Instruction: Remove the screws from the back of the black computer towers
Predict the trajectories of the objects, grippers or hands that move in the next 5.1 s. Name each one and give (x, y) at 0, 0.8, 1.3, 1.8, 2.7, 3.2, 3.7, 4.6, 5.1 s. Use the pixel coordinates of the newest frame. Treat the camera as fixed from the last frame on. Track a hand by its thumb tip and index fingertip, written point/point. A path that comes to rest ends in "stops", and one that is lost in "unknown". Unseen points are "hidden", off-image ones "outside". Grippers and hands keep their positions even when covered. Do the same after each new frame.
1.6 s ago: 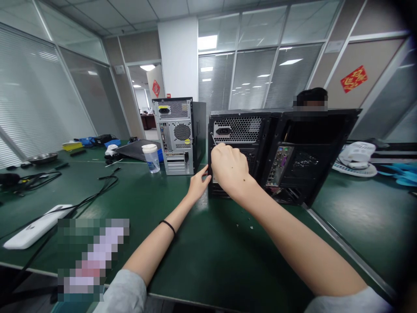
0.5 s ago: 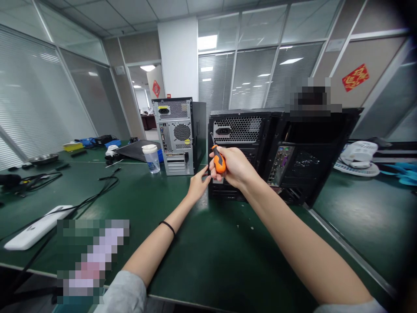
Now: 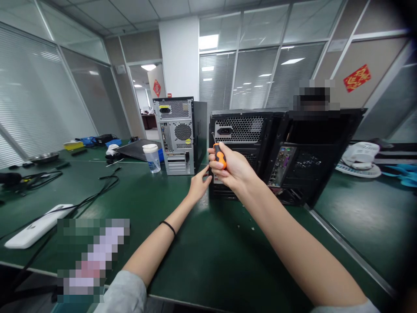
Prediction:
left hand: (211, 177)/(211, 168) (211, 177)/(212, 171) (211, 176)/(213, 168) (211, 178)/(211, 168) (211, 177)/(213, 170) (210, 178)/(212, 175) (211, 177)/(212, 168) (211, 177)/(213, 171) (210, 178)/(211, 177)

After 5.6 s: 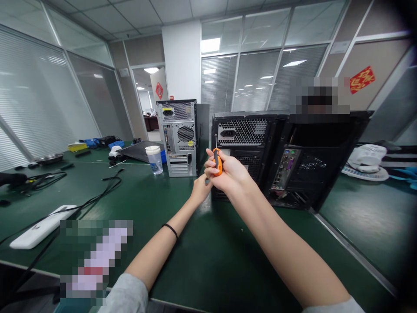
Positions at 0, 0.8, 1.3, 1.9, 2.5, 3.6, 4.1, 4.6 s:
right hand: (217, 152)/(210, 149) (215, 147)/(219, 152) (217, 148)/(217, 148) (217, 150)/(215, 147) (216, 144)/(218, 145) (215, 146)/(217, 140) (213, 144)/(217, 146) (210, 144)/(211, 145)

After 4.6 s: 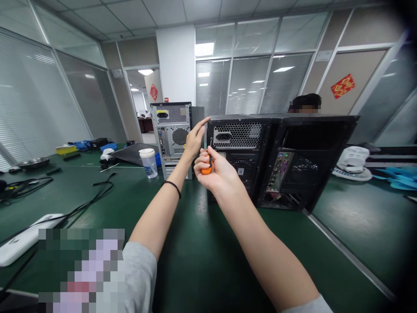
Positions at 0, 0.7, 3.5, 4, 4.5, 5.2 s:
orange and black screwdriver: (208, 164) (208, 163) (212, 144) (212, 142) (214, 149) (253, 218)
right hand: (206, 148)/(207, 150) (208, 147)/(210, 145) (211, 146)/(220, 145) (212, 147)/(223, 146) (213, 151)/(214, 144) (249, 222)/(249, 220)

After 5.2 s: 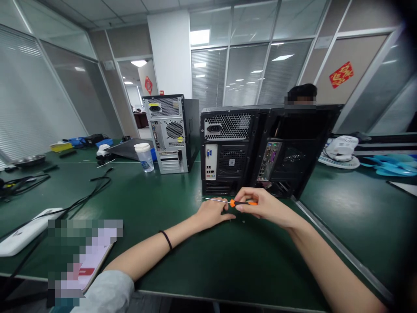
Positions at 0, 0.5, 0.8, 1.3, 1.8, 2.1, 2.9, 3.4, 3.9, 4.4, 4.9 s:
orange and black screwdriver: (238, 203) (255, 201) (257, 193) (244, 201) (242, 204) (239, 202) (228, 198) (222, 207) (215, 218) (208, 216) (206, 216)
small metal screw: hidden hidden (218, 198) (211, 197) (209, 197) (208, 195) (200, 185) (203, 190) hidden hidden hidden
left hand: (235, 217)/(227, 211) (230, 217)/(228, 216) (219, 199)/(217, 197) (212, 198)/(208, 196) (209, 196)/(207, 195) (208, 194)/(206, 193) (199, 185)/(199, 184) (203, 188)/(204, 186) (196, 187)/(200, 182) (196, 192)/(203, 180) (196, 192)/(202, 180)
right hand: (235, 207)/(236, 205) (253, 202)/(253, 201) (257, 198)/(256, 193) (253, 205)/(247, 202) (251, 206)/(241, 204) (248, 204)/(238, 203) (235, 206)/(228, 197) (224, 210)/(223, 211) (209, 210)/(211, 216) (204, 208)/(207, 213) (201, 208)/(206, 213)

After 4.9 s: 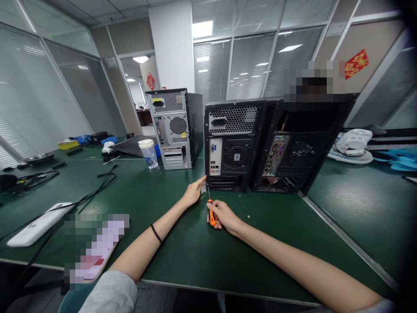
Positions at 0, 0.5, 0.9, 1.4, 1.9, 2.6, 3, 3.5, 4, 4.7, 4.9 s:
left hand: (200, 187)/(207, 175) (200, 188)/(207, 176) (193, 158)/(195, 148) (219, 113)/(223, 101) (209, 112)/(222, 103) (206, 109)/(221, 103) stops

